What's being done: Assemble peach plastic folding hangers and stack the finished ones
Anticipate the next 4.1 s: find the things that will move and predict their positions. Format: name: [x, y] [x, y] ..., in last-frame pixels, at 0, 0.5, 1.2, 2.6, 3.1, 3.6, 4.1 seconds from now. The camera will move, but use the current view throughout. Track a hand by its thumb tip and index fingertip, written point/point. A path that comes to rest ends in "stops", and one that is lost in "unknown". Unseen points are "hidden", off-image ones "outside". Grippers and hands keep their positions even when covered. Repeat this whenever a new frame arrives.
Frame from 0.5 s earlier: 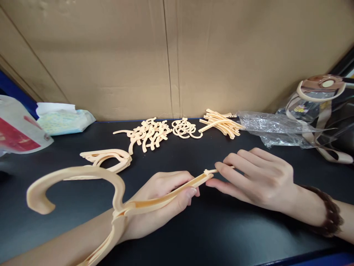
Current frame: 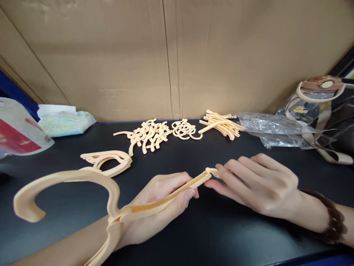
peach plastic folding hanger: [117, 213] [119, 209] [122, 210] [127, 212] [133, 206] [137, 208] [135, 204]
small curved peach hanger clip: [213, 172] [214, 174] [209, 175] [211, 187] [211, 198] [210, 200] [213, 201]
left hand: [196, 187]/[194, 204] [195, 191]/[185, 210] [194, 189]/[174, 209] [199, 200]/[175, 214] [200, 207]/[174, 217] [197, 209]/[173, 220] [201, 211]/[175, 221]
right hand: [210, 183]/[224, 177] [209, 184]/[224, 177] [209, 181]/[208, 164] [214, 193]/[218, 188] [213, 204]/[217, 197] [211, 204]/[219, 207] [208, 209]/[213, 205]

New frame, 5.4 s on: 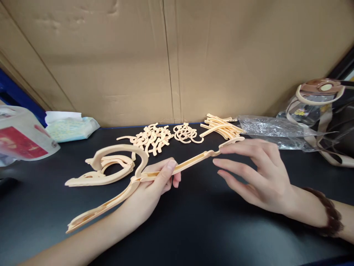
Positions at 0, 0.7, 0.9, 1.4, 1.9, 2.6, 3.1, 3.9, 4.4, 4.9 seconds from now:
peach plastic folding hanger: [137, 177] [144, 178] [146, 179] [184, 168] [181, 215] [194, 158] [192, 162] [193, 165] [194, 180] [194, 179]
small curved peach hanger clip: [228, 144] [200, 162] [200, 166] [133, 179] [154, 208] hidden hidden hidden hidden hidden
left hand: [177, 160]/[177, 185] [180, 167]/[173, 193] [182, 169]/[173, 195] [183, 167]/[185, 174] [199, 192]/[195, 186] [186, 164]/[185, 165] [186, 166]/[181, 163] [188, 180]/[185, 146] [188, 190]/[196, 165] [195, 182]/[191, 187]
right hand: [221, 169]/[215, 163] [214, 174]/[206, 159] [213, 174]/[206, 165] [237, 134]/[232, 144] [212, 194]/[193, 179] [220, 156]/[217, 164] [210, 168]/[201, 149] [211, 167]/[201, 151] [209, 183]/[196, 165] [211, 175]/[201, 158]

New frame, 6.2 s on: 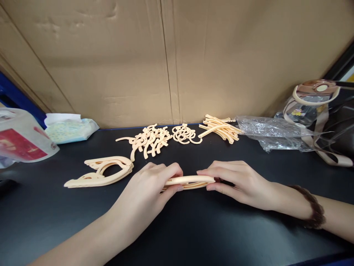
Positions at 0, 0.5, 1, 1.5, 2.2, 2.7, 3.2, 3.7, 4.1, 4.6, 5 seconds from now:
peach plastic folding hanger: [189, 182] [189, 181] [194, 179] [190, 185] [188, 187] [186, 184] [189, 185] [191, 185] [188, 189] [191, 183] [189, 191]
left hand: [179, 183]/[177, 187] [180, 180]/[182, 180] [180, 180]/[193, 168] [192, 200]/[191, 165] [194, 192]/[184, 191] [183, 190]/[177, 193] [180, 188]/[184, 183] [181, 189]/[191, 178] [188, 200]/[184, 174] [186, 185]/[191, 164] [183, 188]/[191, 180]
right hand: [210, 189]/[197, 178] [209, 188]/[196, 172] [210, 184]/[198, 167] [204, 188]/[192, 167] [208, 177]/[198, 162] [208, 181]/[196, 165] [210, 186]/[194, 170] [210, 185]/[195, 169] [208, 188]/[196, 170] [206, 182]/[196, 171] [205, 189]/[195, 181]

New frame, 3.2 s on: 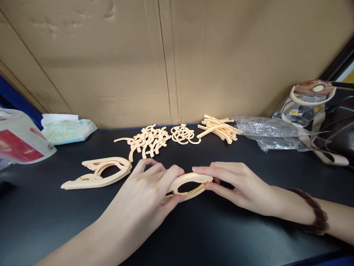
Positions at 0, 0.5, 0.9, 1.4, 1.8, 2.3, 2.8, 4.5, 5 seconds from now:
peach plastic folding hanger: [187, 185] [189, 185] [186, 189] [189, 184] [187, 191] [191, 200] [191, 187] hidden hidden
left hand: [178, 189]/[182, 183] [179, 190]/[189, 178] [186, 200]/[182, 175] [185, 186]/[189, 164] [182, 188]/[190, 180] [188, 203]/[197, 176] [189, 199]/[194, 175] unknown
right hand: [208, 187]/[192, 170] [208, 185]/[193, 169] [206, 189]/[195, 170] [204, 182]/[194, 171] [204, 189]/[193, 181] [202, 212]/[187, 185] [203, 200]/[190, 183] [207, 190]/[197, 184] [206, 190]/[197, 185]

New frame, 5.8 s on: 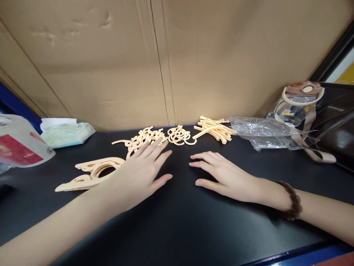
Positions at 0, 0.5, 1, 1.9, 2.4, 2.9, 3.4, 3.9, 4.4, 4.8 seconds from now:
long peach plastic hanger arm: [206, 131] [206, 131] [204, 131] [205, 170] [203, 177] stops
left hand: [169, 173]/[169, 151] [180, 154]/[183, 145] [179, 154]/[180, 145] [179, 155]/[180, 144] [178, 155]/[180, 146] [179, 155]/[179, 147] [180, 155]/[180, 147] [180, 155]/[183, 145] [180, 156]/[182, 148] [180, 156]/[181, 149]
right hand: [196, 183]/[189, 166] [206, 152]/[204, 138] [206, 137]/[204, 136] [197, 171]/[200, 172] [198, 178]/[195, 177] [197, 178]/[191, 173] stops

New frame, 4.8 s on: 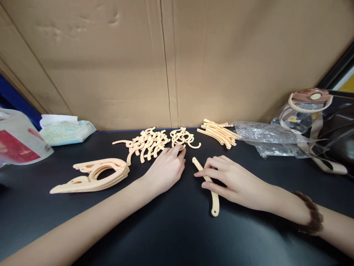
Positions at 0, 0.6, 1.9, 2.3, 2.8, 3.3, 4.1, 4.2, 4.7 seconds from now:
long peach plastic hanger arm: [210, 184] [211, 176] [208, 186] [207, 188] [203, 191] [206, 191] [208, 190] [209, 190] [205, 198]
peach plastic hanger hook: [180, 144] [183, 150] [198, 185] [193, 178] [189, 190] [190, 188] [192, 198] [191, 200] [188, 191]
left hand: [183, 160]/[185, 152] [193, 187]/[195, 169] [203, 215]/[215, 210] [195, 203]/[205, 208] [195, 199]/[203, 185] [193, 196]/[194, 169] [198, 222]/[205, 181] [198, 228]/[205, 183] [200, 211]/[195, 175]
right hand: [202, 185]/[194, 178] [205, 174]/[200, 171] [204, 185]/[194, 173] [207, 186]/[198, 177] [205, 201]/[196, 181] [211, 220]/[194, 164] [212, 215]/[195, 159] [212, 215]/[195, 159] [207, 230]/[189, 168]

